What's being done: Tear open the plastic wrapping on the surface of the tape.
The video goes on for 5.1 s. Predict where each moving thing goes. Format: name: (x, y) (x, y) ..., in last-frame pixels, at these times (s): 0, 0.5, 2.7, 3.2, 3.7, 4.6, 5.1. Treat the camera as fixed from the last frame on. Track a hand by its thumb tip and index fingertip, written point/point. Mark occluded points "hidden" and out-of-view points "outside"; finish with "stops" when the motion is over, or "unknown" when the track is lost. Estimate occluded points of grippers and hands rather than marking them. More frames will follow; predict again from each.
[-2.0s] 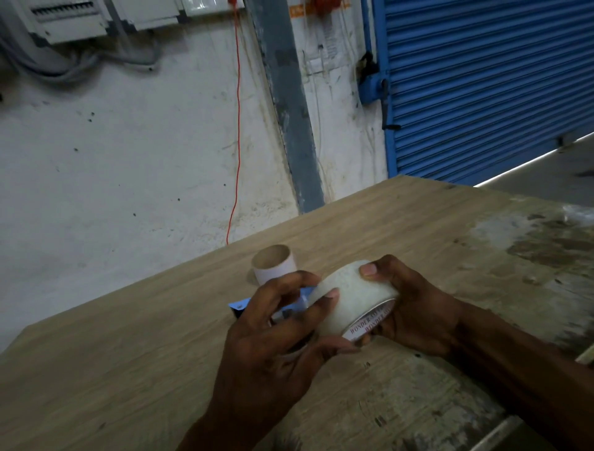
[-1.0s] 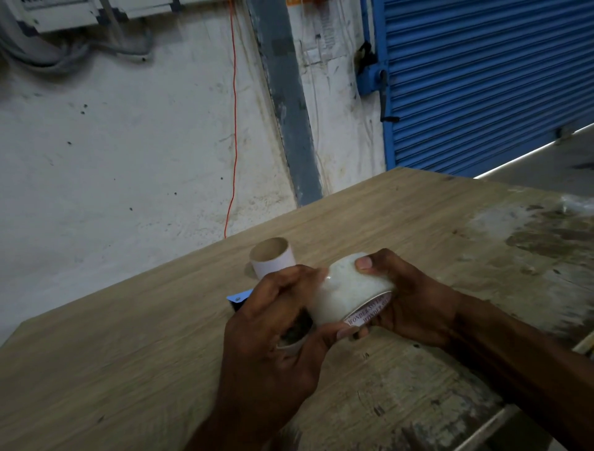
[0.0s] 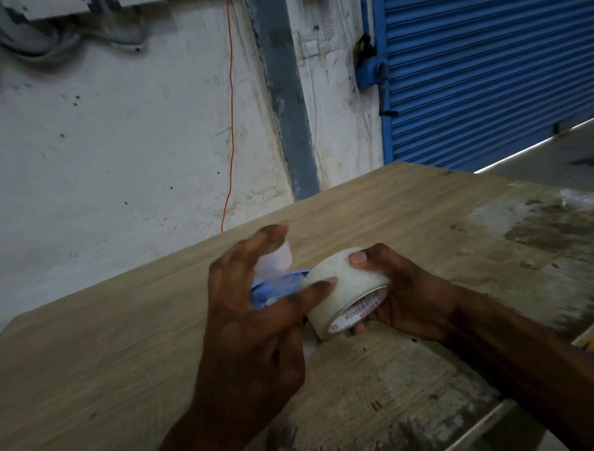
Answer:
left hand: (300, 303)/(325, 269) (333, 314)/(323, 275) unknown
right hand: (348, 257)/(311, 273) (346, 254)/(311, 270) (348, 258)/(317, 270) (343, 256)/(312, 268) (345, 252)/(311, 270) (351, 244)/(311, 269) (348, 250)/(311, 271)

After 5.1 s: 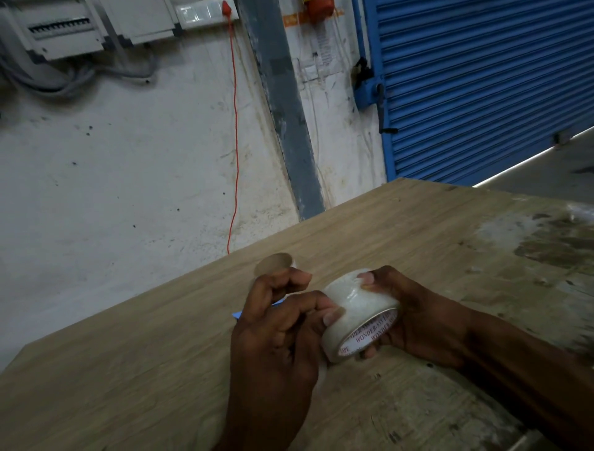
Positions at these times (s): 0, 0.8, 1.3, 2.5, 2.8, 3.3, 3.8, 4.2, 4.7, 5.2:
roll of clear packing tape: (358, 314) (359, 311) (359, 311) (358, 302) (376, 287) (500, 270) outside outside outside (584, 244)
scrap of clear plastic wrapping: hidden (331, 286) (329, 273) (258, 253) (292, 261) hidden hidden hidden hidden hidden
left hand: (327, 304)/(336, 300) (318, 300)/(327, 300) (317, 290)/(321, 292) (275, 273)/(273, 266) (292, 274)/(294, 268) (408, 292)/(422, 290) (588, 241)/outside (578, 233)/(588, 239) (550, 235)/(557, 244) (470, 249)/(490, 228)
right hand: (358, 277)/(321, 296) (358, 269)/(320, 293) (358, 268)/(320, 290) (374, 267)/(331, 275) (401, 250)/(335, 274) (554, 232)/(442, 254) outside outside outside outside/(512, 220)

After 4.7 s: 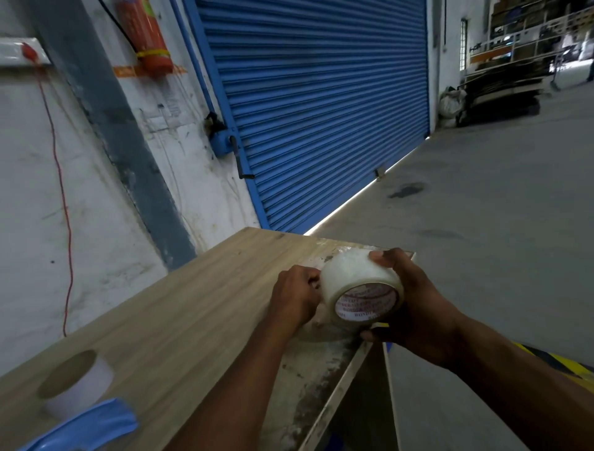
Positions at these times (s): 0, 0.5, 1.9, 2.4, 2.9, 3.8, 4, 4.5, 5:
roll of clear packing tape: (361, 286) (270, 322) (373, 293) (273, 341) (81, 426) outside outside outside outside
scrap of clear plastic wrapping: hidden hidden (323, 291) (314, 295) (302, 301) stops
left hand: (318, 281)/(323, 287) (226, 328)/(226, 311) (318, 286)/(316, 281) (226, 359)/(235, 274) outside/(76, 384) outside outside outside outside
right hand: (375, 255)/(348, 271) (285, 295)/(246, 299) (396, 262)/(350, 279) (257, 293)/(231, 332) (145, 315)/(150, 382) (14, 430)/(11, 441) (27, 428)/outside (24, 436)/(10, 430) (32, 429)/(13, 430)

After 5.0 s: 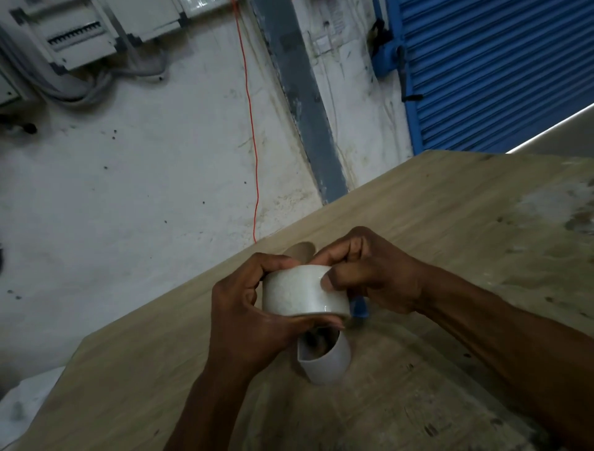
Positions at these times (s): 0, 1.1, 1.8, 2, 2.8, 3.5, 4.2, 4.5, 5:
roll of clear packing tape: (304, 293) (312, 296) (296, 293) (297, 293) (329, 305) (326, 305) (297, 289) (296, 292) (306, 294)
left hand: (336, 315)/(297, 262) (340, 322)/(299, 265) (334, 326)/(270, 231) (328, 328)/(271, 239) (362, 337)/(305, 260) (359, 337)/(297, 263) (340, 313)/(270, 270) (348, 313)/(279, 263) (350, 311)/(288, 269)
right hand: (326, 280)/(303, 279) (332, 275)/(308, 274) (311, 273)/(305, 284) (319, 275)/(295, 271) (350, 293)/(325, 283) (369, 290)/(318, 274) (329, 266)/(334, 255) (329, 275)/(308, 181) (344, 318)/(304, 209)

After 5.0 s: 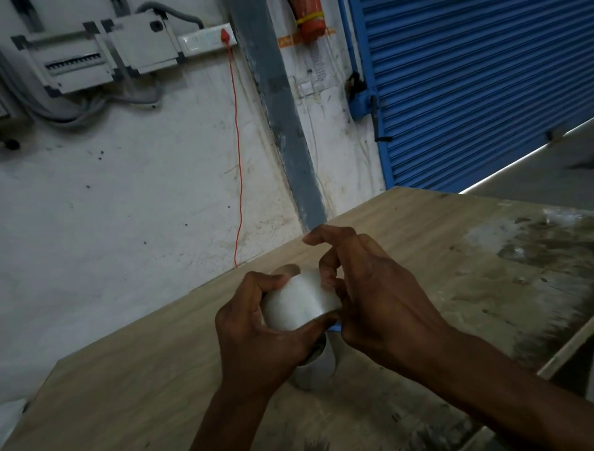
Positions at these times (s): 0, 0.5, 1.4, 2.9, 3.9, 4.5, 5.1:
roll of clear packing tape: (299, 302) (301, 299) (306, 307) (330, 340) (319, 330) (333, 345) (315, 319)
left hand: (334, 314)/(284, 283) (340, 320)/(286, 281) (345, 332)/(298, 285) (343, 352)/(317, 295) (341, 347)/(302, 293) (348, 354)/(319, 296) (345, 339)/(298, 290)
right hand: (328, 322)/(303, 235) (332, 295)/(330, 288) (329, 289)/(319, 265) (346, 318)/(335, 304) (331, 307)/(321, 295) (339, 320)/(332, 311) (338, 301)/(321, 267)

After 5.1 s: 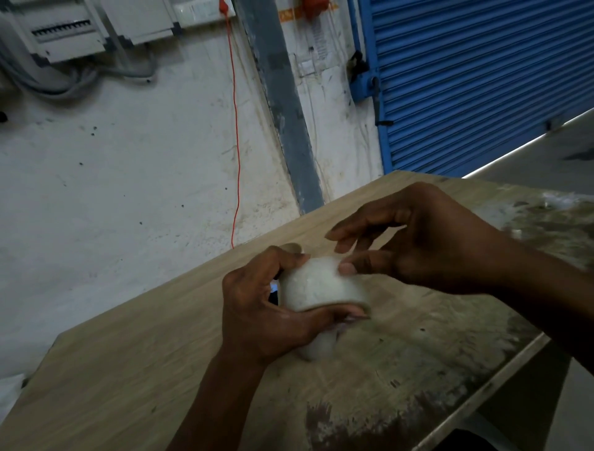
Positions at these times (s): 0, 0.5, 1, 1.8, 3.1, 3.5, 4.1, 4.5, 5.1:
roll of clear packing tape: (321, 289) (318, 285) (327, 287) (322, 285) (327, 293) (330, 293) stops
left hand: (351, 308)/(304, 262) (349, 300)/(300, 260) (354, 303)/(307, 264) (356, 296)/(305, 263) (359, 313)/(309, 264) (362, 310)/(312, 268) (366, 318)/(317, 272) (364, 314)/(315, 268) (366, 318)/(317, 270)
right hand: (346, 271)/(330, 238) (336, 273)/(313, 181) (342, 301)/(321, 227) (342, 267)/(329, 249) (346, 278)/(350, 282) (352, 289)/(354, 277) (345, 282)/(352, 284) (348, 269)/(353, 275) (357, 283)/(358, 290)

